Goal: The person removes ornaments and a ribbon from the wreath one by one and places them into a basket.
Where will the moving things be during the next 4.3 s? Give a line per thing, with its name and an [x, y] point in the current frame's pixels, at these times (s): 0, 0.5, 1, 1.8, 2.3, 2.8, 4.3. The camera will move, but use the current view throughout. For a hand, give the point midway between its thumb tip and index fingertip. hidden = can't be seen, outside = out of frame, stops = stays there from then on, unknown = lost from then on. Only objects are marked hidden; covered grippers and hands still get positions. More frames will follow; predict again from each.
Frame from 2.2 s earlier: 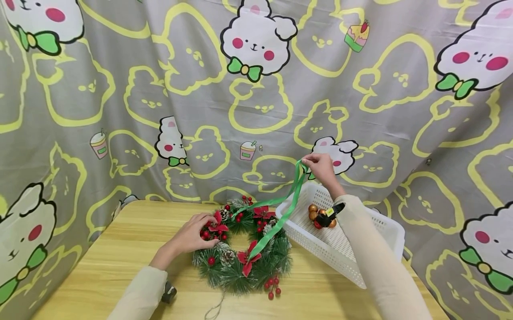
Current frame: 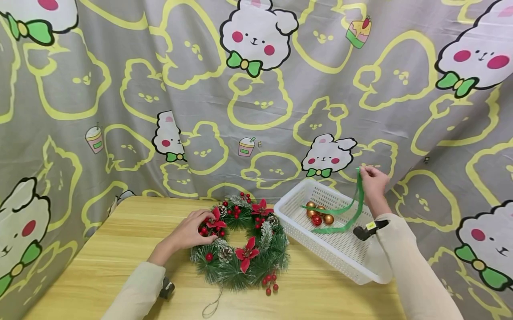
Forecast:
green ribbon: [356, 206] [317, 198] [297, 192] [318, 209] [322, 216] [318, 223] [308, 218]
right hand: [362, 168] [311, 169] [301, 170] [325, 192] [323, 204] [317, 208] [310, 208]

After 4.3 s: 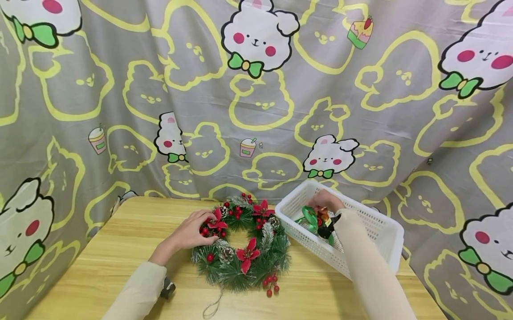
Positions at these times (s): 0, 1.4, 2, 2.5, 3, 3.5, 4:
right hand: [311, 209] [310, 212] [310, 209] [311, 207] [310, 202] [308, 190] [305, 181]

